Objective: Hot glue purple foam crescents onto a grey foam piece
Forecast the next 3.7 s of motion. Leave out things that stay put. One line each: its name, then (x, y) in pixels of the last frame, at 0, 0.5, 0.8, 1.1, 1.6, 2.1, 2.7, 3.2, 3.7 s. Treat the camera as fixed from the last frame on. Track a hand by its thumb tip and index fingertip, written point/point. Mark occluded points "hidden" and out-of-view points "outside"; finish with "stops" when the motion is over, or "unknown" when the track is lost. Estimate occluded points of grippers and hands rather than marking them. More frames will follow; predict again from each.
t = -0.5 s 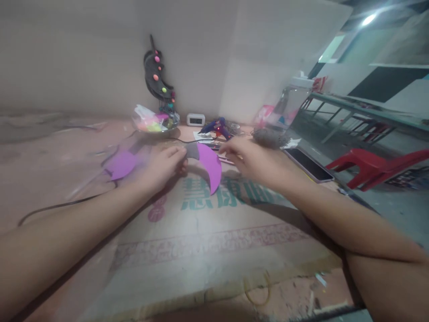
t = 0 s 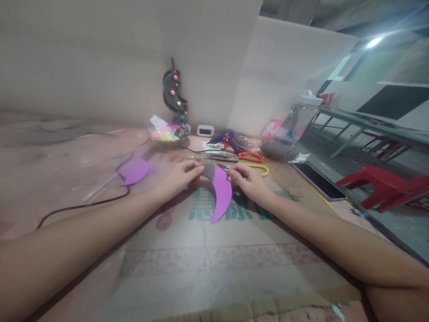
purple and grey foam crescent: (221, 185) (225, 184) (226, 184) (225, 185) (231, 166) (221, 175) (218, 174) (213, 159) (221, 168)
left hand: (205, 169)/(199, 179) (207, 169)/(201, 181) (207, 169)/(201, 180) (207, 169)/(202, 177) (203, 161)/(202, 169) (203, 161)/(206, 178) (203, 164)/(199, 178) (197, 161)/(194, 170) (205, 166)/(200, 174)
right hand: (229, 172)/(229, 177) (228, 172)/(233, 181) (226, 174)/(230, 180) (226, 176)/(229, 180) (238, 164)/(237, 166) (233, 177)/(232, 178) (225, 187)/(226, 182) (240, 164)/(238, 162) (240, 163)/(232, 162)

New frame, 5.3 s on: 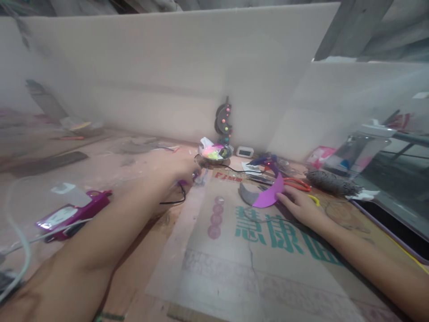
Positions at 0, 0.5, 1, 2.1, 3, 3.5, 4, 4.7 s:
purple and grey foam crescent: (264, 197) (264, 198) (267, 196) (263, 188) (261, 191) (253, 183) stops
blue hot glue gun: (266, 164) (266, 164) (266, 164) (266, 164) (279, 152) (302, 181) (285, 202) (284, 204)
right hand: (277, 194)/(274, 196) (276, 194)/(275, 198) (279, 192)/(279, 196) (290, 180)/(286, 174) (277, 161)/(278, 158) (288, 187)/(286, 188) (273, 208)/(278, 209) (273, 209)/(276, 207)

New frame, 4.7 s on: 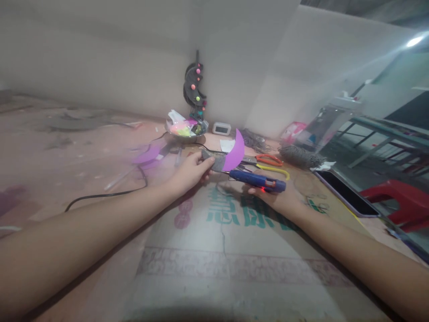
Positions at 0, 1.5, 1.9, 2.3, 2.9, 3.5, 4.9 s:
blue hot glue gun: (259, 182) (259, 180) (258, 180) (258, 178) (260, 176) (261, 174) (268, 172)
right hand: (248, 187)/(251, 185) (248, 185)/(254, 186) (248, 185)/(254, 187) (248, 183)/(254, 185) (250, 182)/(257, 183) (252, 180)/(255, 180) (256, 178)/(260, 178)

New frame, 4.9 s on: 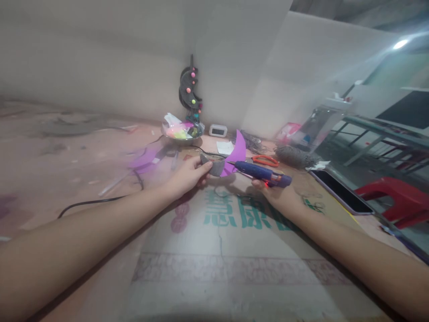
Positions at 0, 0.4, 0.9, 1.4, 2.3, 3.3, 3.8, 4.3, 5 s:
purple and grey foam crescent: (231, 162) (231, 164) (231, 163) (231, 164) (231, 163) (230, 159) (234, 166) (234, 167) (223, 147)
blue hot glue gun: (262, 174) (261, 173) (261, 173) (261, 173) (262, 173) (262, 176) (286, 133) (239, 135) (242, 139)
right hand: (252, 179)/(256, 179) (251, 177)/(255, 179) (250, 178)/(251, 179) (251, 178)/(254, 177) (251, 176)/(254, 177) (250, 180)/(256, 181) (277, 137)/(268, 147) (238, 141)/(239, 143) (229, 184)/(226, 173)

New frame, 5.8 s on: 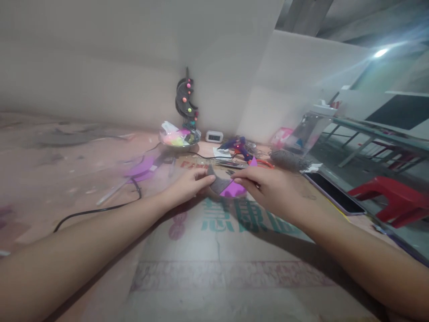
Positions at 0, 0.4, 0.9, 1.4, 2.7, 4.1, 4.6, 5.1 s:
purple and grey foam crescent: (231, 188) (229, 187) (226, 181) (230, 175) (231, 181) (222, 154) (226, 164) (230, 177)
left hand: (218, 178)/(211, 187) (216, 175)/(210, 186) (214, 173)/(208, 182) (224, 188)/(221, 189) (219, 176)/(215, 182) (213, 172)/(211, 177) (217, 179)/(215, 180) (219, 188)/(219, 188)
right hand: (238, 179)/(232, 181) (236, 184)/(235, 171) (239, 178)/(229, 170) (243, 172)/(241, 176) (240, 176)/(240, 182) (219, 207)/(220, 181) (223, 201)/(218, 206) (244, 167)/(245, 169)

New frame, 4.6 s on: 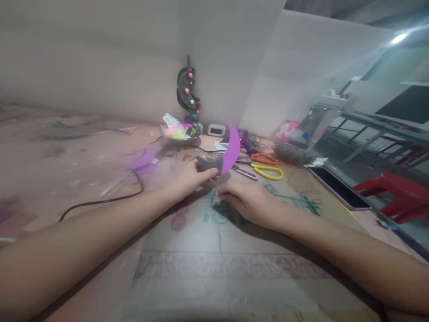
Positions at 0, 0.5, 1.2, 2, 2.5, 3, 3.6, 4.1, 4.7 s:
purple and grey foam crescent: (229, 157) (232, 170) (228, 153) (231, 156) (230, 157) (234, 168) (234, 175) stops
left hand: (219, 172)/(216, 173) (221, 181)/(221, 181) (218, 168)/(215, 176) (220, 171)/(216, 175) (220, 171)/(220, 180) (223, 182)/(220, 192) (222, 176)/(220, 157) (227, 186)/(229, 171) (221, 186)/(226, 177)
right hand: (225, 194)/(220, 198) (247, 160)/(247, 162) (237, 167)/(233, 176) (221, 189)/(221, 196) (221, 192)/(222, 196) (235, 170)/(238, 172) (243, 165)/(242, 167) (242, 166)/(243, 169) (241, 168)/(242, 172)

